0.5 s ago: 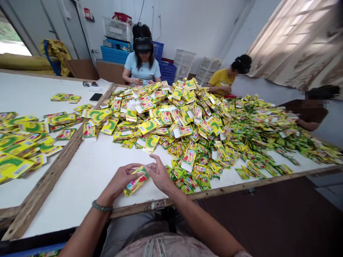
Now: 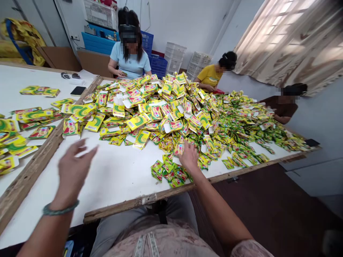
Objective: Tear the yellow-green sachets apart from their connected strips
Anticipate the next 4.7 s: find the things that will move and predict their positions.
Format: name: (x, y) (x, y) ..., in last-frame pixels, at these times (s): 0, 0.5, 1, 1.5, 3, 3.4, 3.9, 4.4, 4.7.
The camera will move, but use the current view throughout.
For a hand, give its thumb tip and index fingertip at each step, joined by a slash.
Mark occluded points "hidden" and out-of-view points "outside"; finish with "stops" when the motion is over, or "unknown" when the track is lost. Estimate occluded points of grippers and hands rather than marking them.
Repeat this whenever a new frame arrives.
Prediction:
yellow printed carton: (180, 149) (143, 170) (137, 170) (134, 168) (134, 171) stops
yellow-green sachet: hidden hidden (167, 158) (154, 157) (143, 159) hidden hidden hidden hidden
yellow-green sachet: hidden hidden hidden hidden (161, 147) (149, 156) (144, 160) (145, 161) hidden
left hand: (107, 150)/(99, 144) (142, 169)/(145, 156) (143, 163)/(140, 161) (139, 162)/(136, 160) (139, 163)/(138, 158) (139, 163)/(139, 158) stops
right hand: (178, 153)/(184, 142) (153, 166)/(149, 158) (164, 161)/(168, 161) (155, 155)/(155, 155) (162, 144)/(159, 142) (151, 154)/(151, 153) (145, 158)/(148, 164) (146, 158)/(149, 159) (144, 159)/(143, 166)

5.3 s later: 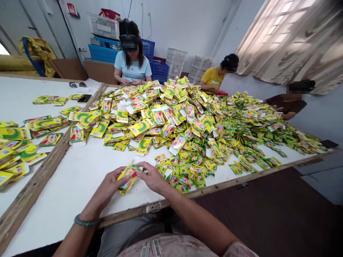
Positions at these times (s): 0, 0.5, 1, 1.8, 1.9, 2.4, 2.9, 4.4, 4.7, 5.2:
yellow printed carton: (144, 146) (144, 146) (144, 146) (144, 146) (144, 146) (138, 145) (129, 174) (129, 191) (129, 193) (124, 196)
yellow-green sachet strip: hidden (161, 158) (163, 163) (156, 167) (158, 165) (162, 164) (155, 166) (138, 172) (135, 176) hidden
left hand: (131, 174)/(132, 168) (136, 159)/(131, 164) (155, 167)/(150, 161) (158, 163)/(152, 160) (159, 161)/(154, 158) (141, 151)/(146, 147) (135, 179)/(121, 173) (133, 187)/(133, 180) (133, 186)/(133, 180) (130, 189)/(131, 181)
right hand: (137, 170)/(135, 168) (158, 159)/(161, 155) (164, 159)/(167, 161) (160, 163)/(160, 159) (159, 164)/(159, 159) (163, 164)/(164, 158) (156, 164)/(157, 160) (138, 174)/(136, 164) (135, 176)/(130, 169) (127, 177)/(118, 169)

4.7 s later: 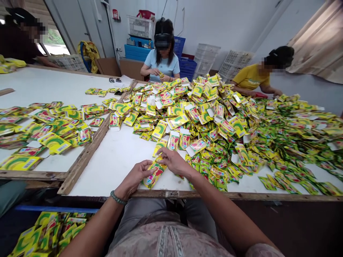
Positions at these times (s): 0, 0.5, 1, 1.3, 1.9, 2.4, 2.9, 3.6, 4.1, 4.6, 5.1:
yellow printed carton: (153, 175) (149, 177) (147, 177) (147, 178) (139, 166) hidden hidden hidden hidden hidden hidden
yellow-green sachet strip: hidden hidden hidden hidden hidden hidden (179, 165) (188, 167) (176, 167) (172, 168) (175, 174)
left hand: (158, 170)/(157, 166) (156, 171)/(156, 166) (152, 177)/(153, 172) (153, 179)/(154, 172) (141, 163)/(138, 159) (152, 155)/(149, 153) (182, 164)/(171, 165) (177, 171)/(173, 167) (173, 166)/(170, 163) (172, 163)/(171, 163) (177, 176)/(176, 171)
right hand: (159, 162)/(155, 156) (153, 161)/(146, 153) (152, 168)/(143, 157) (150, 175)/(143, 163) (157, 166)/(154, 154) (188, 163)/(184, 162) (181, 160)/(180, 157) (193, 164)/(193, 164) (176, 168)/(177, 168) (175, 168)/(177, 167) (175, 165)/(177, 163)

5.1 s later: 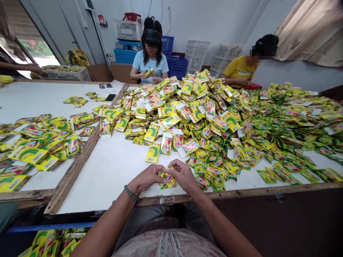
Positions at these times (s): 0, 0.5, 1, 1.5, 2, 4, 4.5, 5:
yellow printed carton: (153, 152) (155, 148) (153, 165) (155, 169) (154, 169) (56, 159) stops
yellow printed carton: (167, 143) (167, 143) (167, 143) (167, 143) (167, 143) (157, 154) (148, 159) (148, 163)
yellow-green sachet strip: (167, 179) (175, 165) (175, 156) (168, 159) (164, 155) hidden hidden hidden
yellow-green sachet: hidden hidden hidden hidden hidden hidden (162, 140) (163, 150)
left hand: (169, 182)/(169, 175) (164, 156)/(158, 149) (155, 162)/(154, 157) (156, 164)/(156, 162) (156, 165)/(156, 159) (117, 147)/(110, 143) (153, 166)/(143, 156) (149, 160)/(149, 158)
right hand: (167, 169)/(169, 167) (175, 163)/(175, 166) (176, 153)/(176, 152) (170, 156)/(172, 158) (162, 154)/(166, 155) (154, 164)/(157, 156) (161, 144)/(158, 142) (167, 151)/(166, 148)

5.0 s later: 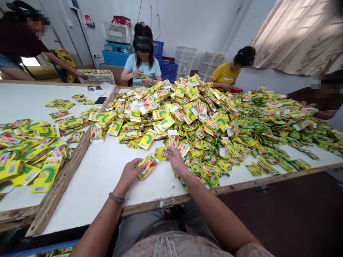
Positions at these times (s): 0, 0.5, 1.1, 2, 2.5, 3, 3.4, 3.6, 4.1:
yellow printed carton: (146, 166) (156, 169) (157, 174) (154, 176) (154, 175) (144, 174) hidden hidden hidden
yellow printed carton: (173, 141) (173, 141) (173, 141) (173, 141) (173, 141) (173, 141) (173, 141) (162, 163) (157, 170)
yellow-green sachet: (161, 153) (165, 161) hidden hidden hidden hidden hidden hidden hidden
yellow-green sachet: hidden hidden (174, 165) (165, 162) hidden hidden hidden hidden hidden
left hand: (148, 164)/(147, 162) (157, 167)/(156, 164) (159, 172)/(156, 168) (160, 172)/(158, 167) (158, 169)/(157, 165) (148, 165)/(146, 160) unknown
right hand: (165, 153)/(163, 151) (174, 156)/(172, 158) (175, 162)/(174, 160) (163, 163)/(166, 158) (161, 165)/(160, 167) (153, 169)/(154, 165) (176, 153)/(185, 141) (163, 172)/(160, 154) (186, 158)/(182, 158)

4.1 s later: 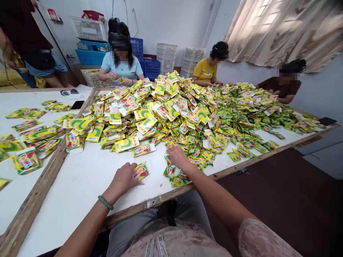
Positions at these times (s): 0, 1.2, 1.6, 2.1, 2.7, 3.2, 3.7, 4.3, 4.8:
yellow printed carton: (141, 171) (139, 175) (139, 179) (141, 178) (142, 177) (138, 176) (139, 175) (139, 176) (140, 178)
yellow-green sachet: hidden (158, 165) (154, 168) (151, 170) (152, 166) (148, 164) (148, 163) (149, 165) hidden
yellow-green sachet: hidden hidden hidden hidden hidden (161, 160) (163, 159) (163, 155) (153, 164)
left hand: (142, 181)/(138, 168) (140, 169)/(139, 168) (143, 171)/(143, 170) (143, 172)/(144, 171) (143, 170)/(143, 169) (141, 169)/(140, 169) (139, 168)/(139, 168) (141, 169)/(141, 167) (143, 170)/(144, 167)
right hand: (172, 155)/(168, 156) (157, 168)/(156, 163) (154, 163)/(153, 164) (150, 164)/(148, 165) (168, 165)/(162, 158) (161, 162)/(161, 162) (166, 159)/(163, 157) (159, 156)/(159, 155) (151, 166)/(153, 163)

